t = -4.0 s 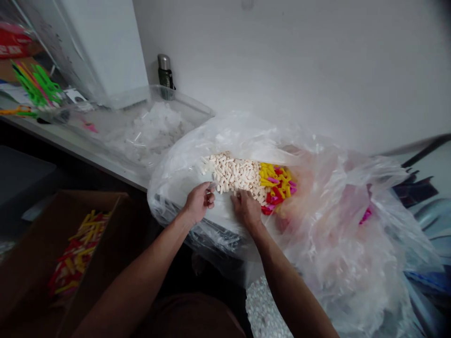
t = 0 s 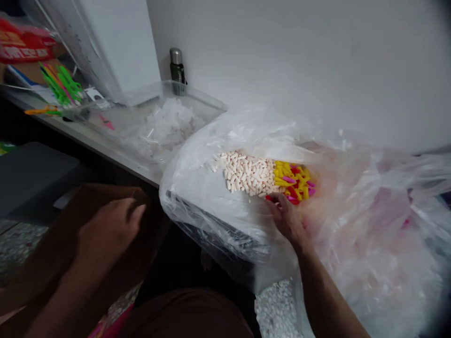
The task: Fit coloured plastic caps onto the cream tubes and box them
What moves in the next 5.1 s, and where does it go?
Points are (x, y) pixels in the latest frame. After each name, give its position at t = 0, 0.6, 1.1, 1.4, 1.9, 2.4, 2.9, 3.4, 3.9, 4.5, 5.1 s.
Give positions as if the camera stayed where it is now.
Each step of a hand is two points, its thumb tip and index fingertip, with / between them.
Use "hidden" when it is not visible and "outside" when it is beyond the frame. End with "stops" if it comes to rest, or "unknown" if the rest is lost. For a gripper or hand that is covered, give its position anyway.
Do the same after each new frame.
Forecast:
red plastic cap: (270, 198) hidden hidden hidden (254, 195) (240, 200) (240, 200) (245, 206) (246, 205) (245, 207) (240, 210)
cream tube: hidden hidden (234, 187) (230, 196) (232, 201) (235, 202) (237, 207) (240, 212) hidden hidden hidden
left hand: (140, 208)/(137, 209) (205, 181)/(204, 178) (219, 182)/(221, 187) (229, 190)/(227, 198) (235, 197)/(233, 204) (236, 197)/(235, 205) (238, 199)/(237, 203) (243, 210)/(240, 219) (243, 209)/(243, 221) (245, 213)/(245, 224) (240, 216)/(240, 223)
right hand: (266, 201)/(266, 199) (229, 193)/(232, 190) (238, 191)/(238, 194) (233, 199)/(231, 201) (262, 182)/(258, 185) (246, 193)/(237, 192) (247, 189)/(241, 184) (250, 193)/(241, 187) (253, 194)/(242, 187) (250, 194)/(239, 189) (243, 196)/(235, 190)

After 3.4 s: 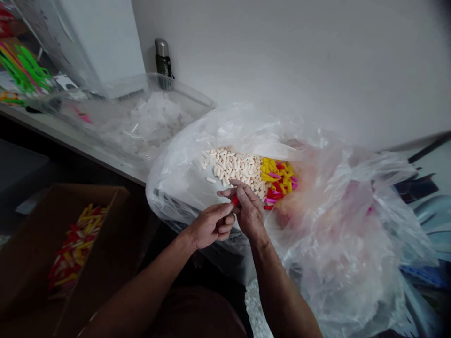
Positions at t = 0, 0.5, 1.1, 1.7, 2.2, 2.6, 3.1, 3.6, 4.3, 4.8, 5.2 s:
red plastic cap: (235, 201) (236, 199) (235, 201) (230, 205) (53, 219) hidden hidden hidden hidden hidden hidden
cream tube: (230, 207) hidden hidden hidden (73, 219) hidden hidden hidden hidden hidden hidden
cream tube: (211, 179) (211, 179) (211, 179) (211, 179) (211, 179) (211, 179) (210, 180) (223, 182) (221, 187) (226, 196) (224, 200)
left hand: (233, 204)/(231, 214) (233, 203)/(233, 215) (235, 207)/(235, 218) (230, 211)/(230, 217) (63, 212)/(93, 213) (195, 180)/(200, 170) (194, 170)/(203, 165) (200, 170)/(205, 169) (223, 191)/(222, 195) (229, 197)/(226, 207) (228, 198)/(230, 207)
right hand: (240, 187)/(230, 182) (242, 188)/(232, 182) (239, 189)/(229, 184) (233, 191)/(225, 185) (264, 183)/(264, 181) (264, 178)/(263, 175) (210, 182)/(212, 183) (226, 181)/(225, 184) (233, 180)/(229, 174) (236, 179)/(236, 174) (235, 185)/(232, 181)

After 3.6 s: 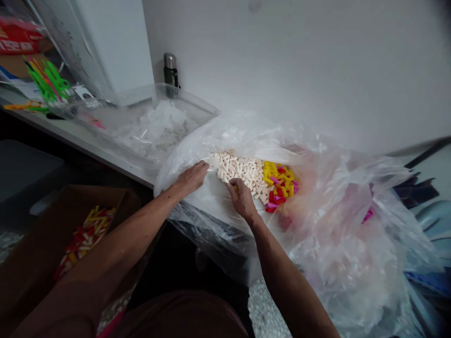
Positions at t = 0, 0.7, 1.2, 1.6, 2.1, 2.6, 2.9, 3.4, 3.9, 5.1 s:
yellow plastic cap: hidden hidden (236, 192) (233, 196) (230, 198) (233, 196) (231, 196) (232, 202) (234, 204) hidden
cream tube: (227, 184) (225, 188) (230, 196) (228, 199) (225, 200) hidden hidden hidden hidden hidden
left hand: (204, 173)/(209, 172) (226, 192)/(225, 196) (232, 198)/(230, 207) (232, 198)/(234, 207) (229, 204)/(232, 202) (231, 202)/(233, 208) (230, 203)/(233, 202) (232, 207)/(230, 218) (234, 210)/(233, 220) unknown
right hand: (229, 183)/(228, 186) (236, 181)/(232, 176) (239, 180)/(238, 176) (238, 186)/(235, 182) (234, 187)/(230, 183) (238, 189)/(231, 182) (237, 188)/(231, 183) (236, 192)/(230, 187) (240, 192)/(233, 189) (265, 200)/(266, 198)

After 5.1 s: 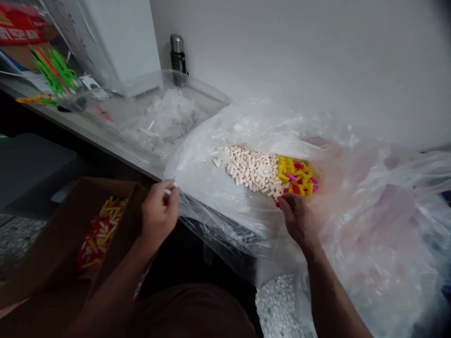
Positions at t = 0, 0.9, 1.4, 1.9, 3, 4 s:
red plastic cap: (279, 203) (263, 192) (250, 188) (242, 196) (248, 204) (247, 207)
cream tube: hidden hidden (242, 180) (232, 194) (241, 210) hidden
right hand: (279, 199)/(280, 197) (254, 186)/(254, 186) (241, 182)/(241, 184) (237, 197)/(232, 197) (257, 190)/(246, 193) (255, 191)/(244, 190)

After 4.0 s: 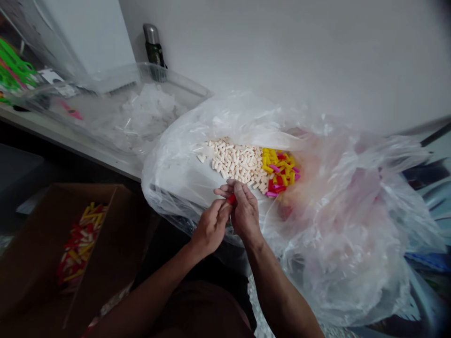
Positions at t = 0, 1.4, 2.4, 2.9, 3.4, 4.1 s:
red plastic cap: (232, 200) (55, 235) hidden hidden hidden hidden
pink plastic cap: hidden hidden (261, 190) (238, 182) (244, 181) (203, 207)
cream tube: hidden hidden hidden hidden (238, 177) (192, 205)
left hand: (233, 207)/(232, 211) (42, 232)/(68, 226) (197, 169)/(195, 162) (199, 170)/(199, 163) (200, 172)/(200, 164) (182, 211)/(192, 201)
right hand: (238, 184)/(229, 183) (269, 187)/(274, 188) (259, 190)/(257, 190) (236, 181)/(236, 176) (239, 179)/(235, 180) (195, 210)/(189, 205)

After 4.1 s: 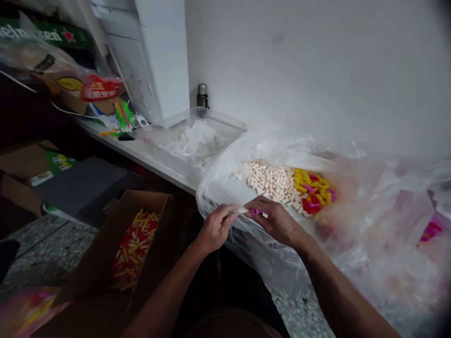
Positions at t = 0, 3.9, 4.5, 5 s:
pink plastic cap: (254, 212) (240, 203) (150, 209) hidden
cream tube: (243, 210) (239, 209) (152, 215) hidden
left hand: (235, 215)/(241, 208) (247, 205)/(248, 209) (197, 199)/(198, 199) (232, 186)/(229, 185)

